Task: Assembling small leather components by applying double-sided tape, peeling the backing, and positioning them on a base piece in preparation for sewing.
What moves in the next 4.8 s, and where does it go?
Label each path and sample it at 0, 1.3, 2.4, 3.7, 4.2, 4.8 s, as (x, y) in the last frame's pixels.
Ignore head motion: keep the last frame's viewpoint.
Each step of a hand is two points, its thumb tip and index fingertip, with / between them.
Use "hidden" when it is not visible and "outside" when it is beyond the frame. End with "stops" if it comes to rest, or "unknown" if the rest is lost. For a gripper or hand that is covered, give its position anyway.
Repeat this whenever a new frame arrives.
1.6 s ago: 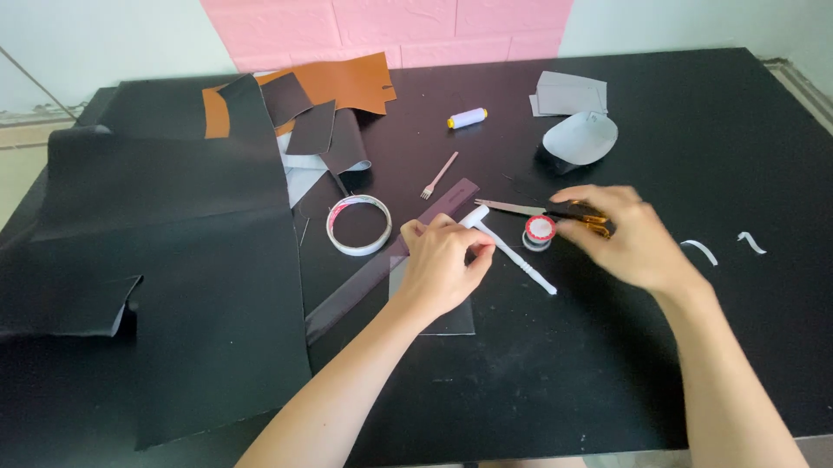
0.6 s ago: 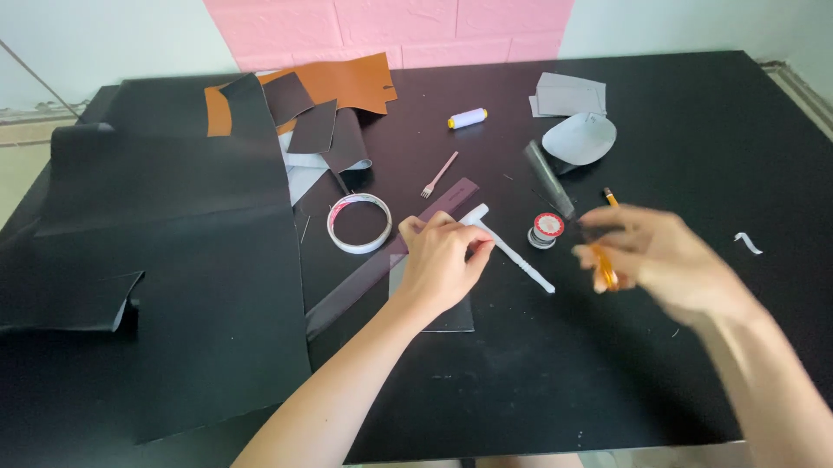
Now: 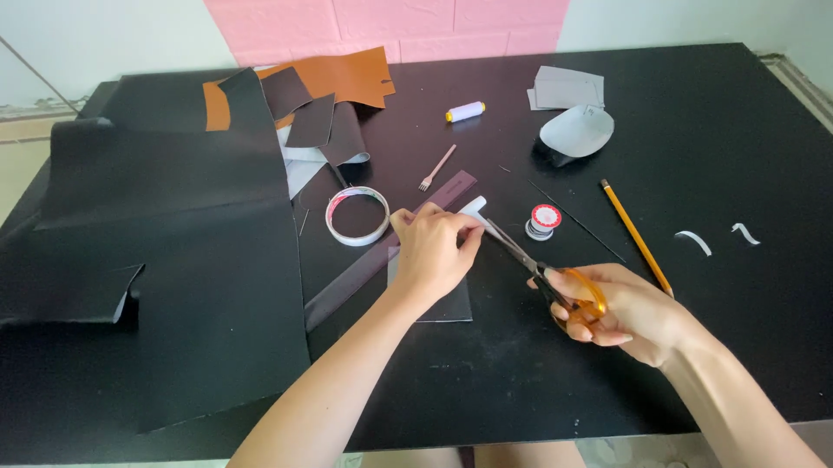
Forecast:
orange-handled scissors: (538, 269) (529, 227) (498, 189) stops
sewing needle: (303, 222) (303, 222) (318, 209) (351, 213) stops
sewing needle: hidden hidden (441, 220) (463, 221) (455, 219) (446, 216)
left hand: (480, 228)/(481, 231) (462, 202)/(465, 196) (306, 212)/(311, 218) (453, 226)/(462, 220) (461, 221)/(463, 217) (453, 209)/(459, 202)
right hand: (550, 276)/(550, 306) (544, 252)/(540, 228) (484, 214)/(469, 206) (476, 237)/(462, 242) (472, 238)/(456, 238) (479, 219)/(468, 213)

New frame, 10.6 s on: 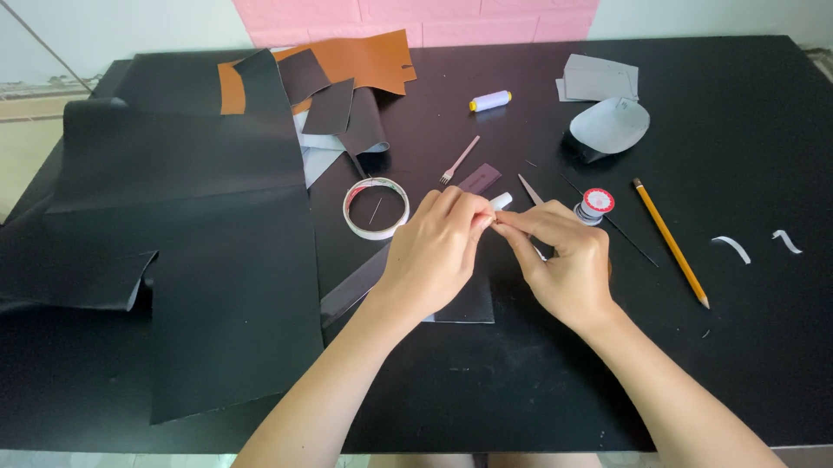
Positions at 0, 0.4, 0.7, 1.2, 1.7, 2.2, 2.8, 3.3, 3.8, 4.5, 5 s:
left hand: (484, 219)/(487, 219) (482, 222)/(483, 220) (486, 219)/(487, 216) (496, 219)/(502, 214) (484, 205)/(489, 208) (495, 219)/(493, 216) (483, 209)/(486, 212) (479, 211)/(484, 219) (487, 224)/(492, 227) (481, 216)/(486, 216) (479, 202)/(479, 202)
right hand: (501, 225)/(494, 212) (506, 225)/(493, 224) (501, 226)/(485, 231) (507, 216)/(494, 220) (502, 224)/(483, 217) (507, 222)/(489, 216) (493, 233)/(478, 220) (498, 229)/(483, 222) (503, 223)/(491, 215) stops

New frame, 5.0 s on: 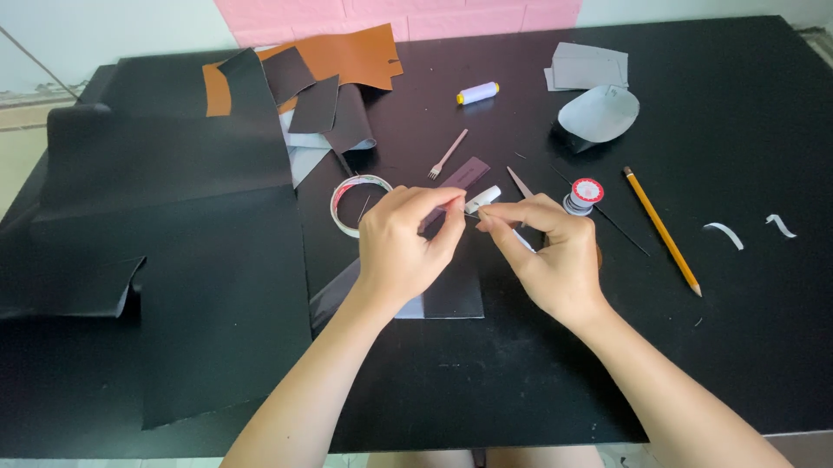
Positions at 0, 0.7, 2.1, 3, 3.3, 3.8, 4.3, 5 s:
orange-handled scissors: (522, 185) (522, 185) (522, 185) (522, 185) (540, 224) (549, 226) (504, 229) (492, 243)
sewing needle: (474, 216) hidden hidden hidden hidden hidden hidden (455, 214)
left hand: (462, 197)/(462, 197) (495, 232)/(505, 236) (501, 232)/(500, 187) (486, 227)/(489, 231) (468, 206)/(471, 196) (470, 217)/(473, 215) (455, 194)/(462, 192) (448, 201)/(450, 207)
right hand: (490, 220)/(477, 209) (494, 209)/(485, 199) (490, 218)/(486, 215) (563, 187)/(560, 178) (555, 262)/(563, 226) (575, 253)/(571, 220) (522, 270)/(513, 227) (520, 278)/(504, 236)

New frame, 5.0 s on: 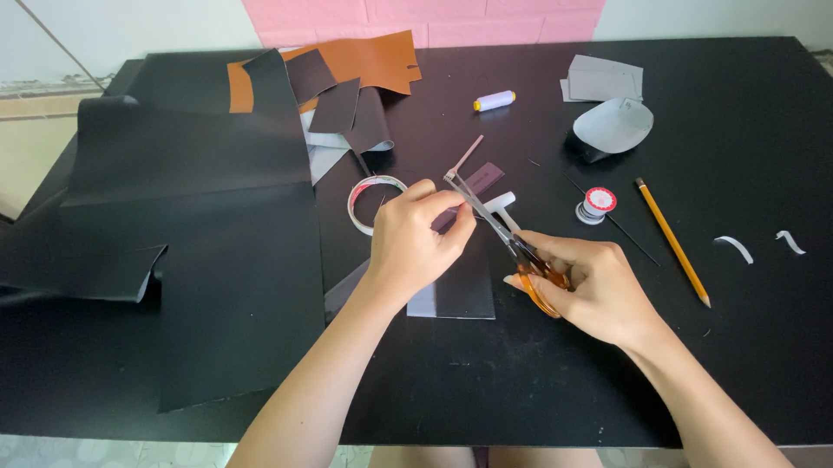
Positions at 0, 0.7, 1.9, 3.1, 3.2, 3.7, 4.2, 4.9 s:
orange-handled scissors: (513, 243) (525, 238) (574, 218) (556, 189) stops
small black leather piece with grey strip: (453, 283) (453, 283) (453, 283) (453, 283) (453, 283) (453, 283) (453, 283) (484, 245)
sewing needle: hidden hidden (392, 193) (474, 218) (478, 218) hidden hidden (515, 179)
left hand: (468, 203)/(469, 208) (464, 203)/(466, 204) (372, 201)/(371, 197) (473, 225)/(466, 197) (471, 222)/(467, 198) (483, 255)/(469, 210) (492, 288)/(468, 239) (477, 210)/(476, 193)
right hand: (534, 281)/(520, 239) (533, 272)/(519, 235) (592, 237)/(594, 223) (489, 222)/(468, 210) (493, 229)/(474, 232) (643, 129)/(629, 146) (618, 134)/(588, 149) (530, 175)/(511, 199)

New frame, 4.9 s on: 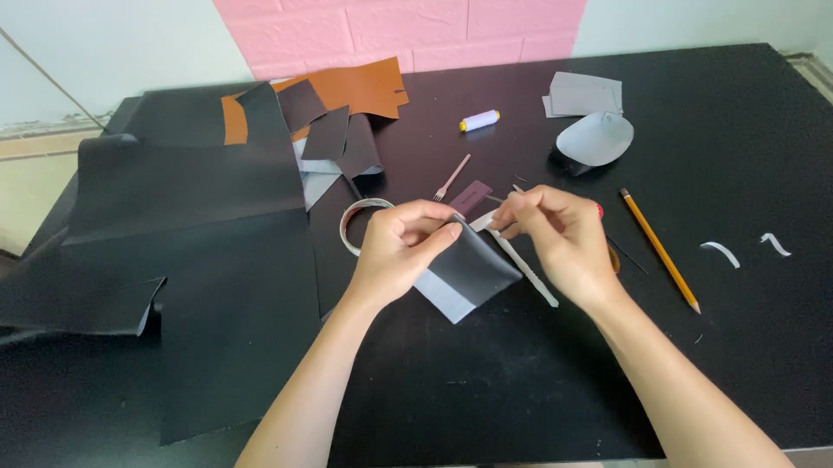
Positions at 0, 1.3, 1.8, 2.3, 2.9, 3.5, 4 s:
sewing needle: (496, 200) (480, 232) stops
right hand: (510, 196)/(493, 219) (499, 228)/(483, 236) (503, 235)/(484, 240) (503, 235)/(482, 235) (500, 235)/(482, 238) (500, 233)/(480, 234) (500, 233)/(482, 232)

